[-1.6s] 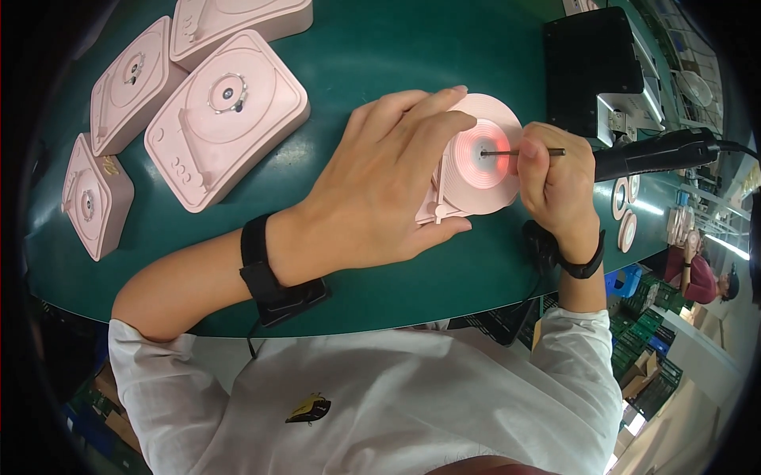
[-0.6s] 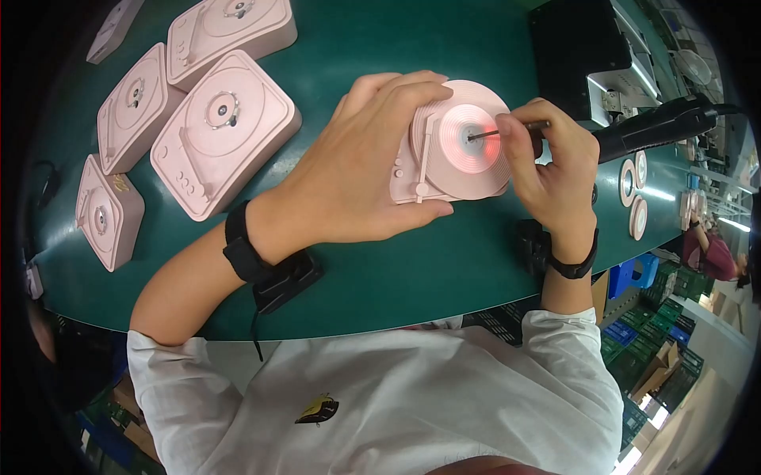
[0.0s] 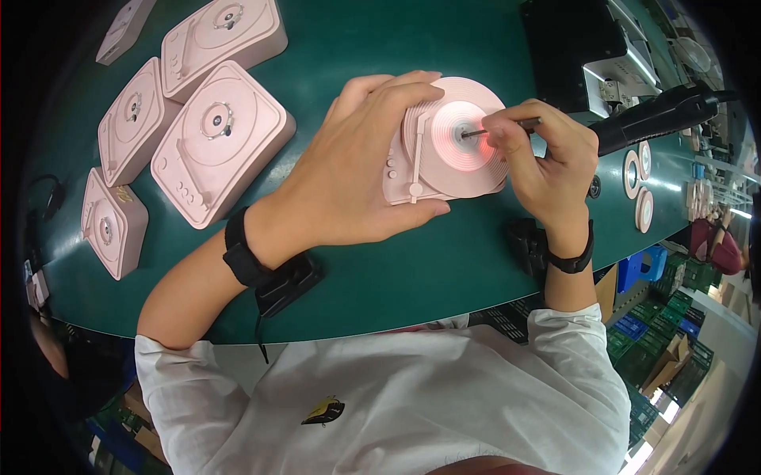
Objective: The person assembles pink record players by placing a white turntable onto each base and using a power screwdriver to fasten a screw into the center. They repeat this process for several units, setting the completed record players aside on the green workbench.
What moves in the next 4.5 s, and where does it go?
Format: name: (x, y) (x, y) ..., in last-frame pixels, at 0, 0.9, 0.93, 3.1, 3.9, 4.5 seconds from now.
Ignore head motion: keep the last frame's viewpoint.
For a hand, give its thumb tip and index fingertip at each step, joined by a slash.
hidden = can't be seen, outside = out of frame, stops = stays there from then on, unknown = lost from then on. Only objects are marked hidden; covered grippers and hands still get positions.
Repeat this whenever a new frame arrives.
pink record player: (446, 140) (456, 143) (458, 143) hidden (454, 142) (632, 234)
thin metal pick tool: (501, 127) (523, 117) (524, 118) (519, 124) (530, 109) hidden
left hand: (422, 200)/(441, 94) (416, 199)/(420, 77) (416, 198)/(420, 77) unknown
right hand: (490, 119)/(492, 121) (505, 107)/(515, 131) (503, 106)/(514, 131) (493, 112)/(482, 129) (510, 103)/(518, 127) (544, 100)/(524, 106)

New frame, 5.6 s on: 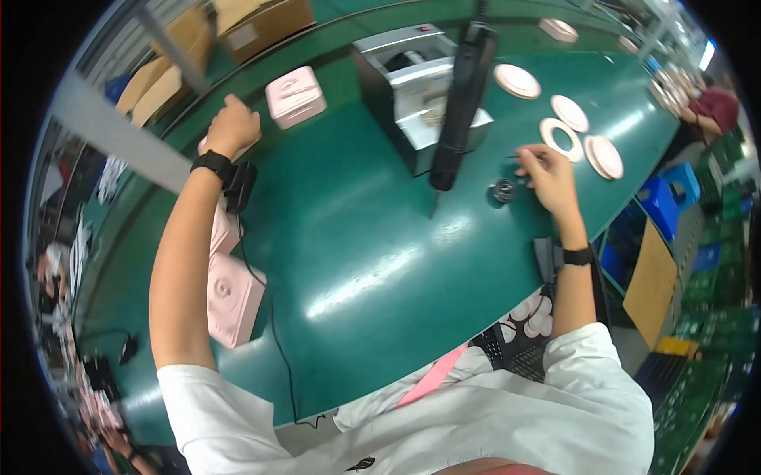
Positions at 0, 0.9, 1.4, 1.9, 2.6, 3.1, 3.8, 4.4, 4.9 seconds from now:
pink record player: (232, 137) (268, 123) stops
pink record player base: (295, 97) (322, 201) (395, 271) (398, 272) (399, 271) (369, 240) (312, 155) stops
pink record player base: (234, 299) (234, 299) (234, 299) (234, 299) (234, 299) (234, 299) (294, 284) (397, 277) (400, 274)
pink and white turntable disc: (604, 156) (512, 209) (421, 259) (403, 271) (405, 266) (376, 231) (318, 148) stops
pink and white turntable disc: hidden (598, 162) (598, 162) (598, 162) (598, 162) (599, 157) (589, 174) (407, 267) (409, 265)
left hand: (268, 118)/(238, 101) (320, 234)/(297, 160) (381, 312)/(350, 226) (389, 311)/(353, 227) (388, 312)/(349, 227) (350, 281)/(316, 209) (301, 315)/(266, 269) (399, 310)/(359, 223) (402, 316)/(368, 225)
right hand: (526, 152)/(522, 154) (624, 156)/(625, 152) (466, 256)/(430, 244) (425, 304)/(395, 259) (420, 312)/(408, 253) (580, 167)/(601, 145) (618, 163)/(613, 168) (412, 303)/(418, 220) (552, 138)/(562, 139)

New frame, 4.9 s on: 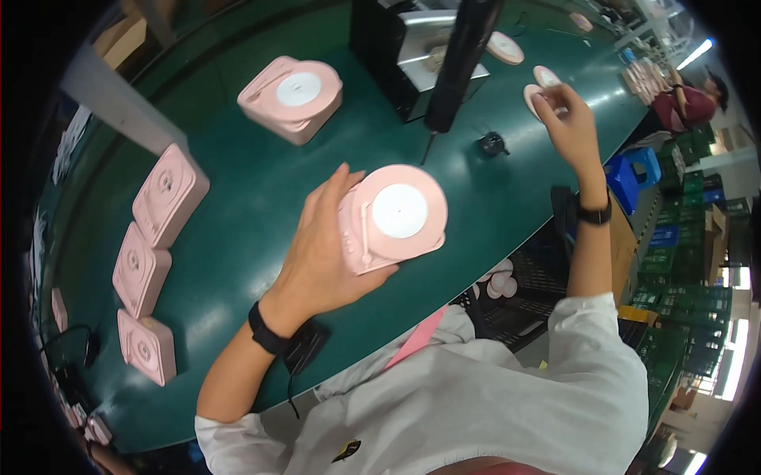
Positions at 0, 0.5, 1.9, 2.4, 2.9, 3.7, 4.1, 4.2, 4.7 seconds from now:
pink record player base: (388, 222) (393, 220) (364, 213) stops
pink record player base: (169, 194) (169, 194) (237, 232) (226, 243) (224, 249) (249, 193) stops
pink record player base: (140, 268) (140, 268) (140, 268) (140, 268) (140, 268) (140, 268) (173, 260) (192, 273) (244, 275)
pink and white turntable disc: (400, 210) (390, 220) (382, 202) stops
pink and white turntable disc: (548, 80) hidden hidden (256, 208) (240, 221) (264, 162) stops
pink and white turntable disc: hidden hidden (527, 81) (527, 81) (525, 77) (524, 73) (552, 77) (566, 81) (298, 264)
left hand: (388, 270)/(354, 168) (401, 253)/(379, 181) (264, 260)/(213, 219) (266, 272)/(198, 219) (264, 278)/(197, 223) (217, 235)/(175, 191) (180, 268)/(145, 239) (200, 297)/(160, 248) (248, 324)/(211, 257)
right hand: (534, 97)/(542, 100) (489, 55)/(487, 45) unknown

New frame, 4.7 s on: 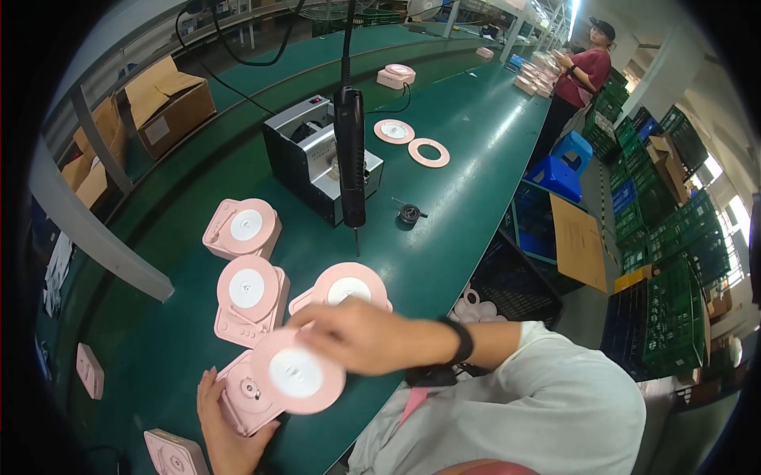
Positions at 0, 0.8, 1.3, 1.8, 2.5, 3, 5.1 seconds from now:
pink record player base: (252, 392) (246, 407) (251, 409) (254, 411) (236, 405) (150, 362) (150, 362)
pink record player base with yellow sticker: (175, 455) (175, 455) (175, 455) (175, 455) (175, 455) (177, 474) (170, 465)
pink record player base: (89, 370) (89, 370) (89, 370) (89, 370) (89, 370) (89, 370) (252, 447)
pink and white turntable disc: (296, 372) (248, 402) (251, 403) (256, 403) (231, 400) (146, 353) (146, 353)
pink and white turntable disc: (394, 131) (394, 131) (394, 131) (394, 131) (394, 131) (394, 131) (431, 105)
left hand: (269, 434)/(219, 381) (270, 437)/(215, 388) (271, 438)/(215, 387) (277, 443)/(220, 384) (256, 437)/(193, 386) (162, 456)/(140, 455) (255, 461)/(241, 439)
right hand: (307, 336)/(295, 322) (283, 437)/(236, 368) (290, 432)/(245, 378) (300, 427)/(248, 388) (311, 335)/(286, 319) (400, 175)/(399, 151) (465, 95)/(447, 80)

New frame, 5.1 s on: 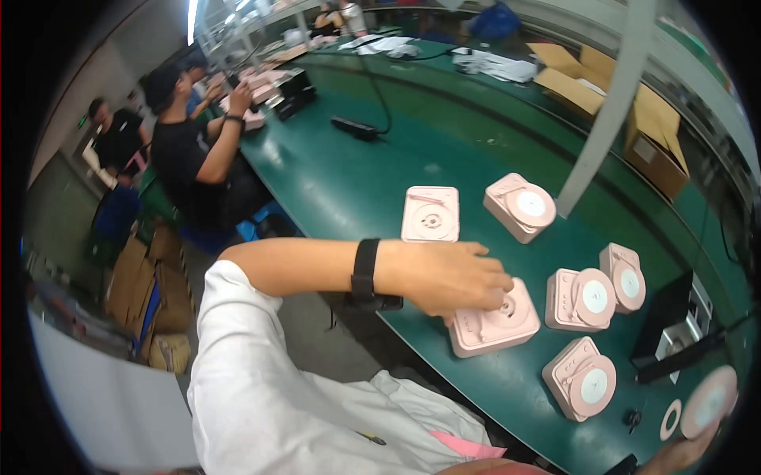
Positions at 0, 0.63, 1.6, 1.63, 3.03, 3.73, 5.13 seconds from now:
pink and white turntable disc: (709, 401) (535, 326) (509, 305) stops
black power screwdriver: (680, 360) (680, 360) (680, 360) (680, 360) hidden (725, 349) (691, 262)
left hand: (458, 311)/(486, 304) (464, 340)/(508, 284) (463, 337)/(506, 269) (464, 336)/(507, 269) (609, 293)/(623, 252) (616, 300)/(636, 263) unknown

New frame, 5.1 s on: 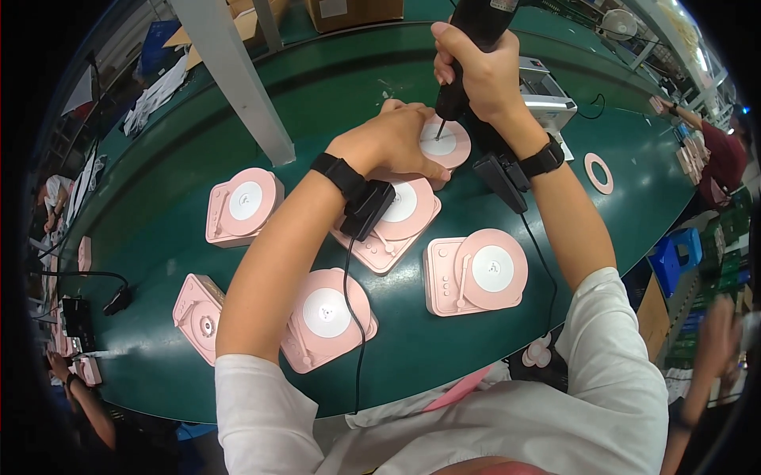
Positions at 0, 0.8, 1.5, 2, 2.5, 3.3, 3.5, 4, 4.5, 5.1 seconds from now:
pink record player base: hidden (428, 146) (429, 144) (423, 142) (425, 142) (401, 107) (421, 91) stops
pink record player base: (392, 223) (392, 223) (392, 223) (392, 223) (392, 223) (392, 223) (392, 223) (414, 203) (440, 200) (439, 199)
pink and white turntable disc: hidden (440, 141) (439, 141) (434, 134) (434, 135) (409, 92) (431, 80) stops
pink and white turntable disc: (400, 203) (400, 203) (400, 203) (400, 203) (400, 203) (400, 203) (400, 203) (425, 189) (449, 189) (449, 188)
black power screwdriver: (473, 47) (467, 53) (463, 57) (455, 60) (449, 62) (624, 97) (615, 107) (583, 109) (512, 110) (506, 112)
right hand: (434, 31)/(444, 42) (425, 30)/(436, 46) (427, 31)/(433, 47) (422, 17)/(435, 38) (425, 18)/(434, 40) (634, 61)/(626, 75) (610, 70)/(610, 81) (589, 51)/(587, 71) (479, 69)/(491, 84) (480, 74)/(486, 83)

